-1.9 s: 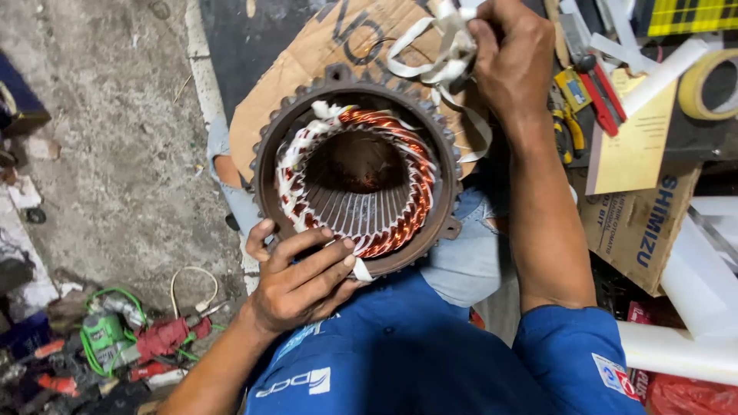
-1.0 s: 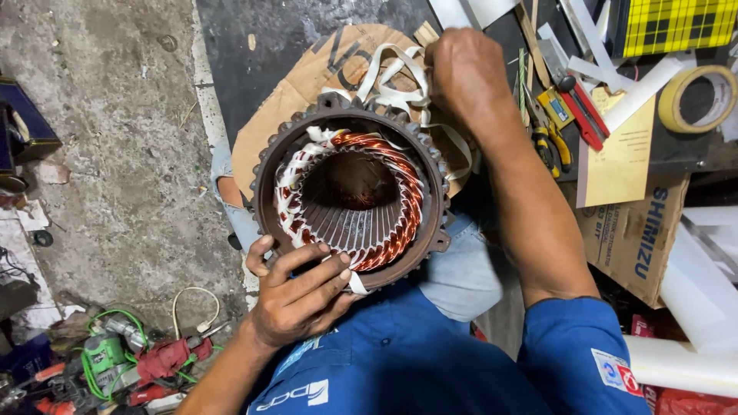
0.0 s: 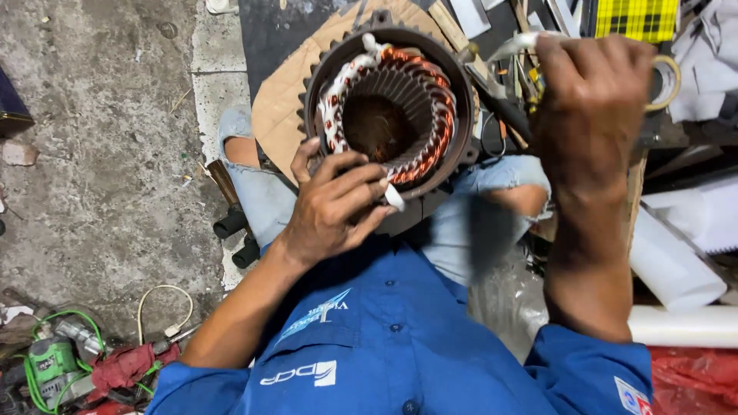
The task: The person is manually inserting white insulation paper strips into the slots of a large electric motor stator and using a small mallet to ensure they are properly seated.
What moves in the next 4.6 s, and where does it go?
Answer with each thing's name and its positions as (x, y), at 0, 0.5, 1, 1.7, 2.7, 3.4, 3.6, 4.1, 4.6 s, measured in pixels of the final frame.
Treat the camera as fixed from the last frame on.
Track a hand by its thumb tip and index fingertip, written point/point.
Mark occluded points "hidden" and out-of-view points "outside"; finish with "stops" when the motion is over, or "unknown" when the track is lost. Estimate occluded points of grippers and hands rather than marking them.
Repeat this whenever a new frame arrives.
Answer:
white binding tape: (513, 46) (558, 160) (519, 186) (393, 208) (471, 179) (452, 177) (441, 180) (438, 201) (424, 212)
copper wire lacing needle: hidden hidden (642, 228) (365, 229) (473, 191) (424, 205) (416, 195) (415, 212) (406, 218)
left hand: (394, 206)/(389, 190) (399, 209)/(390, 195) (400, 219)/(390, 199) (363, 203)/(386, 196) (396, 212)/(393, 192) (386, 189)/(391, 189) (389, 191)/(388, 186) (398, 209)/(395, 195) (398, 213)/(395, 188)
right hand: (555, 50)/(541, 29) (604, 218)/(604, 205) (577, 245)/(577, 242) (387, 257)/(381, 253) (511, 159)/(506, 172) (448, 229)/(454, 214) (443, 217)/(438, 220) (426, 247)/(427, 230) (417, 230)/(421, 229)

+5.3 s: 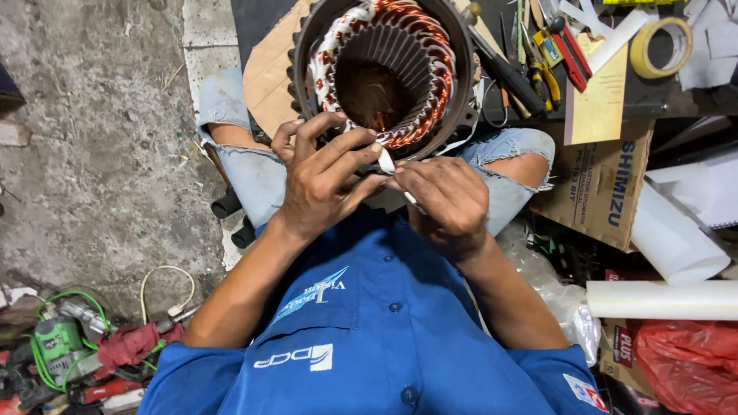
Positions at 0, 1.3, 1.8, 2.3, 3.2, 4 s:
white binding tape: (389, 165) (403, 182) (384, 73) (431, 32) (390, 110) (396, 104)
left hand: (386, 174)/(382, 151) (380, 158)/(373, 152) (371, 163)/(368, 162) (372, 165)/(371, 162) (378, 162)/(370, 154) (376, 161)/(370, 154)
right hand: (398, 181)/(395, 174) (400, 99)/(403, 108) (403, 10)/(377, 25) (417, 119)/(410, 115) (415, 81)/(419, 86) (427, 82)/(403, 74)

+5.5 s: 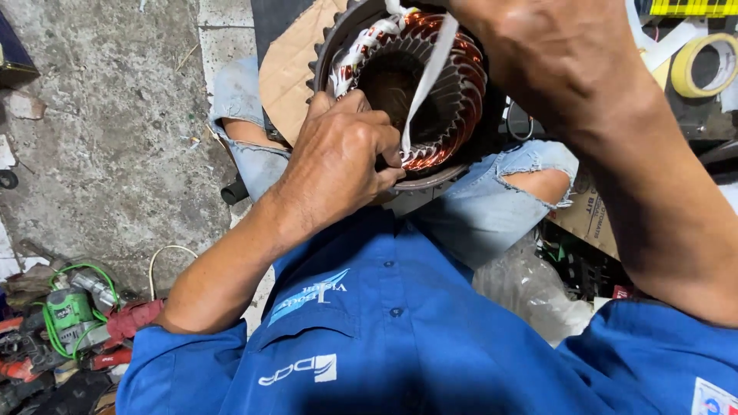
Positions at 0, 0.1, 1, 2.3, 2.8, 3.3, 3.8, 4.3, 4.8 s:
white binding tape: (431, 71) (431, 66) (426, 17) (397, 86) (405, 84) (389, 88) (400, 92) stops
small black-handled mallet: (526, 79) (526, 79) (526, 79) (525, 78) (552, 56) (640, 119) (465, 180) (468, 207) (533, 119)
left hand: (392, 176)/(388, 160) (393, 173)/(389, 159) (395, 173)/(390, 159) (408, 35)/(408, 44) (416, 26)/(411, 27) (397, 30)/(397, 28) (402, 25)/(400, 25) (405, 26)/(402, 32) (405, 29)/(398, 31)

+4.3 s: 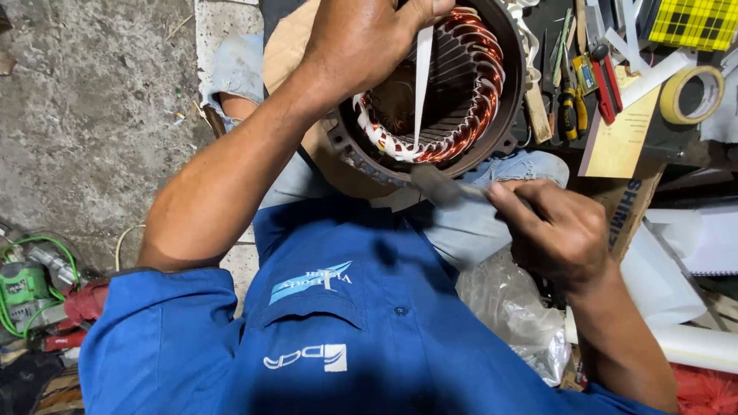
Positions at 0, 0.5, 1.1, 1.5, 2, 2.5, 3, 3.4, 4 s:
small black-handled mallet: (479, 194) (536, 119) hidden hidden hidden (534, 111) stops
left hand: outside/(434, 6) (442, 1)/(431, 5) (437, 3)/(435, 9) (435, 2)/(433, 9) (431, 0)/(437, 5) (432, 2)/(434, 5) outside/(432, 7) (427, 3)/outside outside
right hand: (500, 192)/(485, 181) (545, 129)/(550, 103) (459, 161)/(456, 156) (447, 159)/(439, 148) (434, 160)/(435, 156) (426, 196)/(421, 163) (466, 129)/(460, 113) (460, 151)/(453, 138) (448, 174)/(445, 148)

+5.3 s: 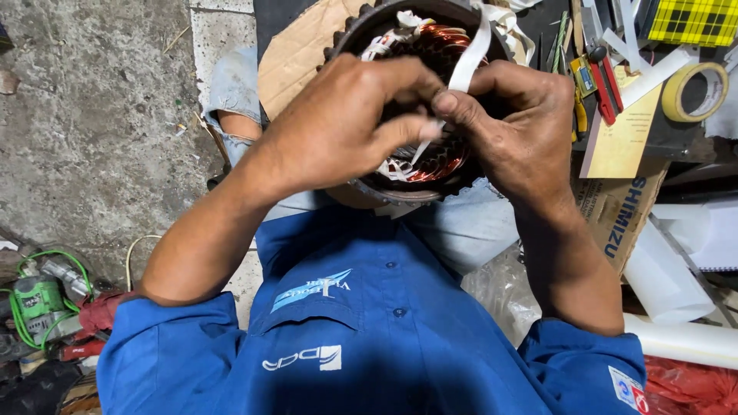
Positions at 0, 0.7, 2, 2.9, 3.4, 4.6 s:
white binding tape: (465, 71) (494, 107) (469, 141) (473, 275) (529, 187) (512, 168)
small black-handled mallet: (530, 119) (530, 119) (530, 119) (530, 119) (528, 85) (529, 118)
left hand: (435, 129)/(435, 103) (409, 181)/(403, 170) (414, 198)/(418, 170) (414, 172)/(411, 169) (418, 184)/(415, 163) (419, 213)/(421, 158)
right hand: (434, 101)/(449, 110) (466, 167)/(466, 164) (425, 237)/(427, 226) (492, 258)/(491, 267) (540, 62)/(541, 61) (531, 167)/(527, 157)

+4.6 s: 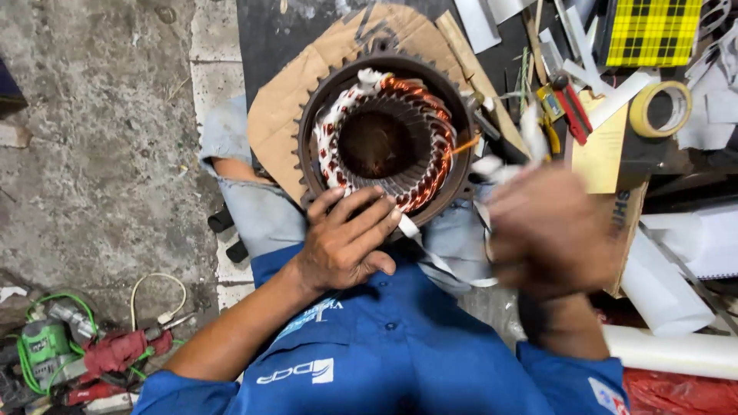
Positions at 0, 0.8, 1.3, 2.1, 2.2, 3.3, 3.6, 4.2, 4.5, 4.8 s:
white binding tape: (484, 213) (471, 254) (503, 211) (479, 198) (475, 200) (471, 233) (494, 246) (489, 233) (491, 236) (494, 245)
copper wire lacing needle: (465, 146) (407, 291) (516, 282) (445, 233) (440, 229) (386, 180) stops
small black-handled mallet: (496, 136) (496, 136) (496, 136) (496, 136) (496, 136) (496, 136) (498, 148) (541, 182) (576, 182) (579, 195)
left hand: (398, 266)/(399, 210) (384, 249)/(403, 227) (409, 249)/(402, 225) (401, 234)/(397, 219) (401, 234)/(396, 218) (404, 232)/(399, 223) (401, 233)/(396, 228) (395, 231)/(393, 225) stops
right hand: (502, 213)/(497, 203) (433, 326)/(435, 323) (566, 291)/(569, 288) (502, 223)/(503, 222) (498, 239)/(499, 240) (501, 243)/(500, 231) (506, 177)/(516, 158) (561, 194)/(566, 179) (592, 182)/(601, 196) (592, 192)/(599, 186)

